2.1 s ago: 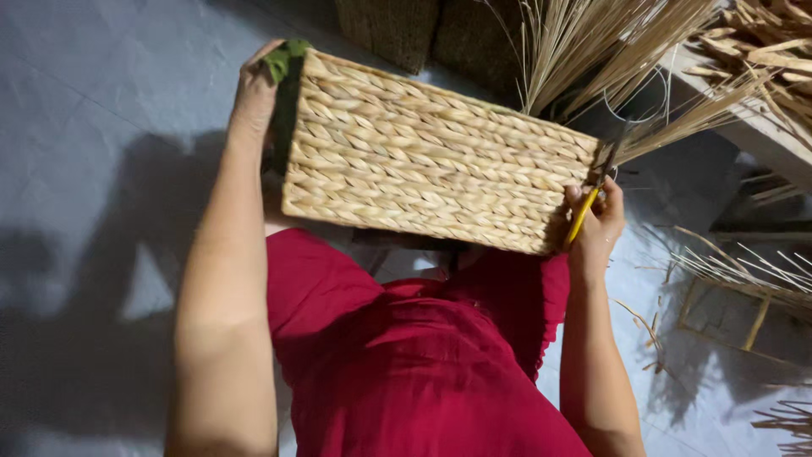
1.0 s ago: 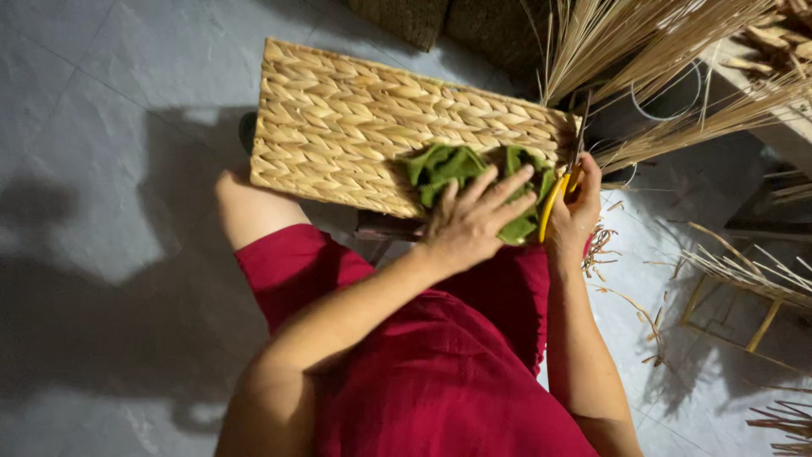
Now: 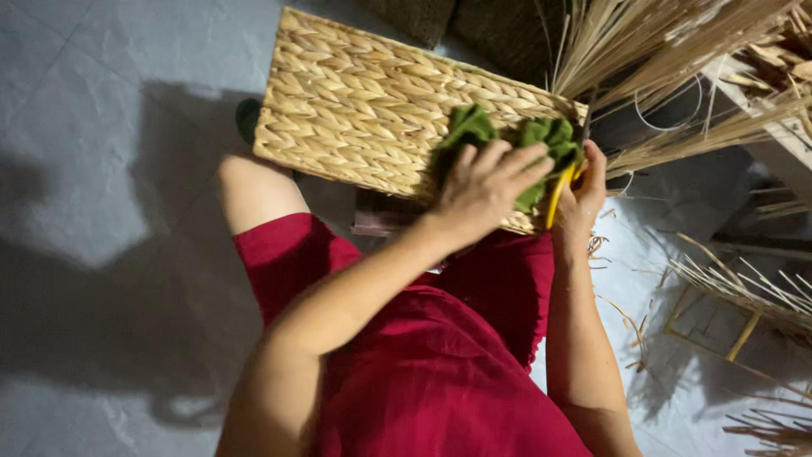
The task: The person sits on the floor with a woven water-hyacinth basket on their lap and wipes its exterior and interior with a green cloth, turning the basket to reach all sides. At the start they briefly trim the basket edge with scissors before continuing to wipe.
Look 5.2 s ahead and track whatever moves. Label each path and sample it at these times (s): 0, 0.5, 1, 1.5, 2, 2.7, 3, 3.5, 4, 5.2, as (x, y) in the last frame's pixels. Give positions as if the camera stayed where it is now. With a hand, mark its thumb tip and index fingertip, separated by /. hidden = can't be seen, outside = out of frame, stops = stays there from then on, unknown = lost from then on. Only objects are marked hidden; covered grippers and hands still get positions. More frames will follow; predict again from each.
woven water-hyacinth basket: (419, 121) (435, 108) (428, 105) (465, 78) (470, 72) (420, 118) (379, 158) (400, 192) (347, 166) (371, 159)
green cloth: (507, 150) (373, 22) (546, 98) (571, 76) (576, 72) (523, 157) (466, 188) (269, 131) (450, 154) (323, 177)
yellow-handled scissors: (568, 175) (574, 166) (588, 180) (718, 119) (719, 64) (674, 109) stops
left hand: (517, 186)/(546, 161) (389, 69)/(400, 29) (535, 151)/(577, 115) (550, 142)/(609, 89) (553, 131)/(612, 81) outside (228, 34)/outside (219, 72)/(230, 59) (196, 86)/(196, 46) (203, 78)/(205, 44)
right hand: (554, 162)/(580, 141) (567, 147)/(598, 127) (601, 161)/(621, 138) (738, 94)/(783, 85) (748, 38)/(784, 32) (488, 186)/(511, 140) (466, 160)/(497, 127) (292, 190)/(248, 139) (438, 201)/(442, 161) (315, 214)/(292, 203)

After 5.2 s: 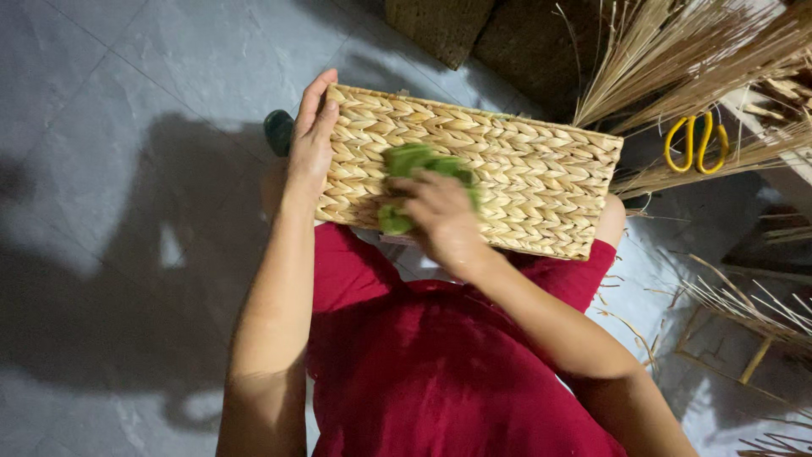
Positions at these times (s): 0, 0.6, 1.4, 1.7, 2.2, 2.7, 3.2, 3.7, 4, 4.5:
green cloth: (425, 184) (543, 218) (450, 198) (577, 196) (434, 162) (570, 203) (421, 215) (556, 219) (469, 204) (590, 219)
left hand: (333, 101)/(334, 74) (334, 102)/(335, 76) (337, 106)/(335, 76) (340, 104)/(336, 73) (351, 109)/(345, 78) (345, 113)/(340, 82) (346, 114)/(341, 84) (341, 107)/(337, 77) (344, 111)/(342, 83) (343, 114)/(335, 83)
right hand: (412, 214)/(401, 204) (535, 256)/(521, 219) (450, 228)/(434, 201) (573, 219)/(585, 182) (404, 216)/(393, 176) (560, 247)/(559, 220) (426, 259)/(403, 234) (528, 255)/(524, 228) (444, 239)/(431, 210) (582, 261)/(584, 231)

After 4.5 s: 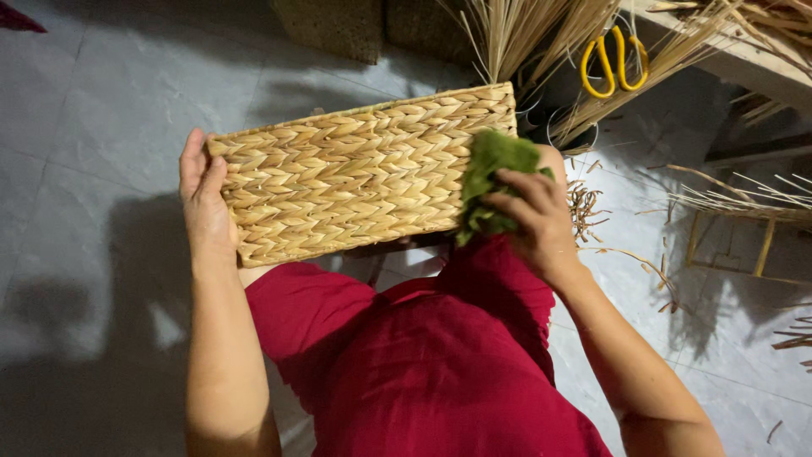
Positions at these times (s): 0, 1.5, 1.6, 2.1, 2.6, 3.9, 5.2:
woven water-hyacinth basket: (365, 175) (385, 131) (382, 128) (378, 130) (381, 115) stops
green cloth: (497, 182) (372, 135) (311, 152) (508, 93) (335, 123) (376, 152) (516, 132)
left hand: (220, 161)/(202, 132) (232, 143)/(215, 118) (231, 146)/(214, 120) (240, 139)/(223, 112) (236, 109)/(220, 89) (243, 96)/(225, 76) (239, 126)/(219, 98)
right hand: (507, 226)/(493, 197) (360, 157)/(353, 144) (310, 194)/(282, 177) (500, 127)/(497, 107) (335, 160)/(297, 140) (393, 180)/(376, 166) (511, 147)/(516, 131)

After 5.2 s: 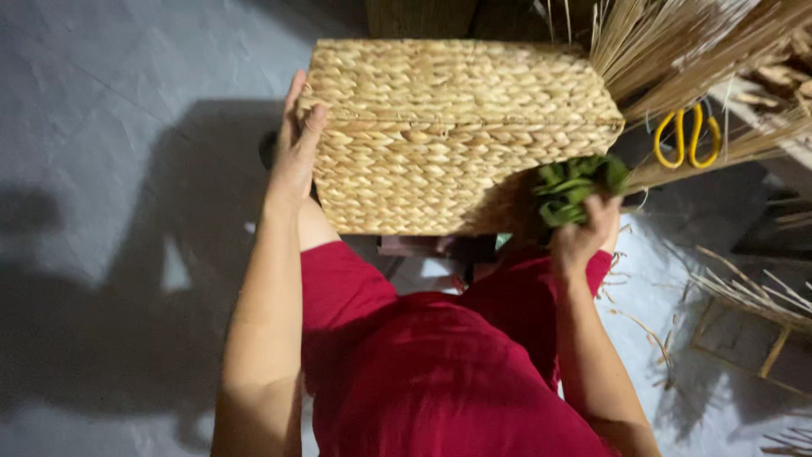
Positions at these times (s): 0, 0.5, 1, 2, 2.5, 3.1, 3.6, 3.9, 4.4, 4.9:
woven water-hyacinth basket: (454, 137) (451, 158) (457, 151) (444, 149) (434, 148) (434, 143) (441, 144) (449, 138) (450, 141) (456, 141)
green cloth: (577, 188) (596, 184) (417, 195) (396, 210) (526, 212) (415, 184) (513, 150) (361, 162) (552, 165) (386, 178)
left hand: (316, 111)/(301, 78) (307, 105)/(290, 82) (311, 103)/(298, 75) (306, 147)/(320, 133) (296, 147)/(308, 131) (300, 144)/(305, 130) (300, 142)/(317, 132) (300, 139)/(323, 135) (303, 139)/(323, 133) (307, 140)/(325, 131)
right hand: (568, 200)/(578, 187) (595, 187)/(622, 168) (407, 228)/(405, 212) (393, 251)/(391, 224) (512, 234)/(518, 217) (414, 214)/(418, 194) (504, 187)/(512, 161) (366, 197)/(357, 176) (529, 187)/(541, 170) (373, 219)/(371, 194)

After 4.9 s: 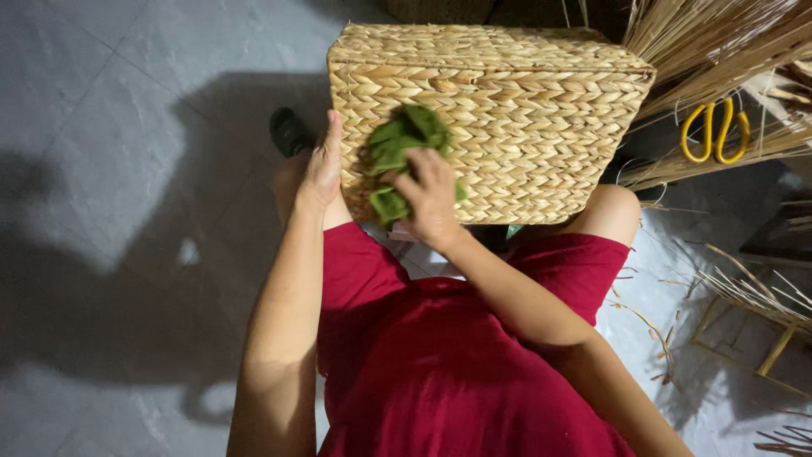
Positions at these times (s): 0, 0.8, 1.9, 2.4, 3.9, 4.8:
woven water-hyacinth basket: (482, 123) (474, 120) (470, 123) (481, 123) (461, 120) (475, 119)
green cloth: (409, 159) (512, 130) (481, 137) (447, 177) (487, 179) (566, 106)
right hand: (393, 201)/(393, 175) (483, 154)/(490, 131) (451, 167)/(463, 137) (445, 215)/(432, 191) (460, 200)/(476, 170) (532, 119)/(560, 100)

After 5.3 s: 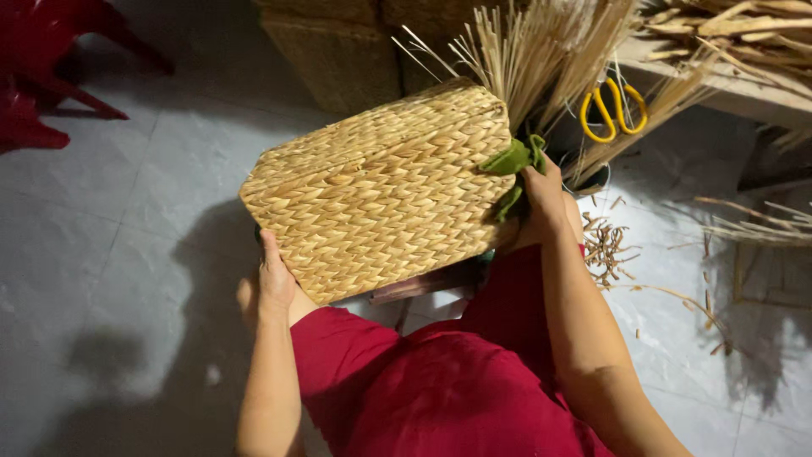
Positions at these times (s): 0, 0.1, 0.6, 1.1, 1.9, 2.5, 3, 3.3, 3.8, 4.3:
woven water-hyacinth basket: (383, 193) (386, 189) (407, 186) (416, 224) (400, 207) (429, 228) (452, 245) (454, 261) (464, 256) (457, 260)
green cloth: (518, 171) (518, 169) (561, 153) (554, 169) (577, 171) (670, 253) (379, 317) (464, 273) (408, 301) (479, 264)
left hand: (259, 234)/(286, 220) (254, 234)/(285, 214) (238, 241)/(277, 220) (256, 202)/(304, 211) (266, 260)/(263, 227) (303, 305)/(275, 264) (320, 334)/(292, 304) (323, 346)/(288, 319) (331, 331)/(299, 302) (329, 334)/(299, 308)
right hand: (522, 160)/(518, 140) (523, 154)/(518, 141) (551, 150)/(546, 131) (546, 167)/(535, 151) (565, 171)/(557, 161) (714, 246)/(728, 203) (386, 341)/(354, 321) (497, 279)/(475, 254) (409, 318)/(402, 298) (499, 284)/(493, 256)

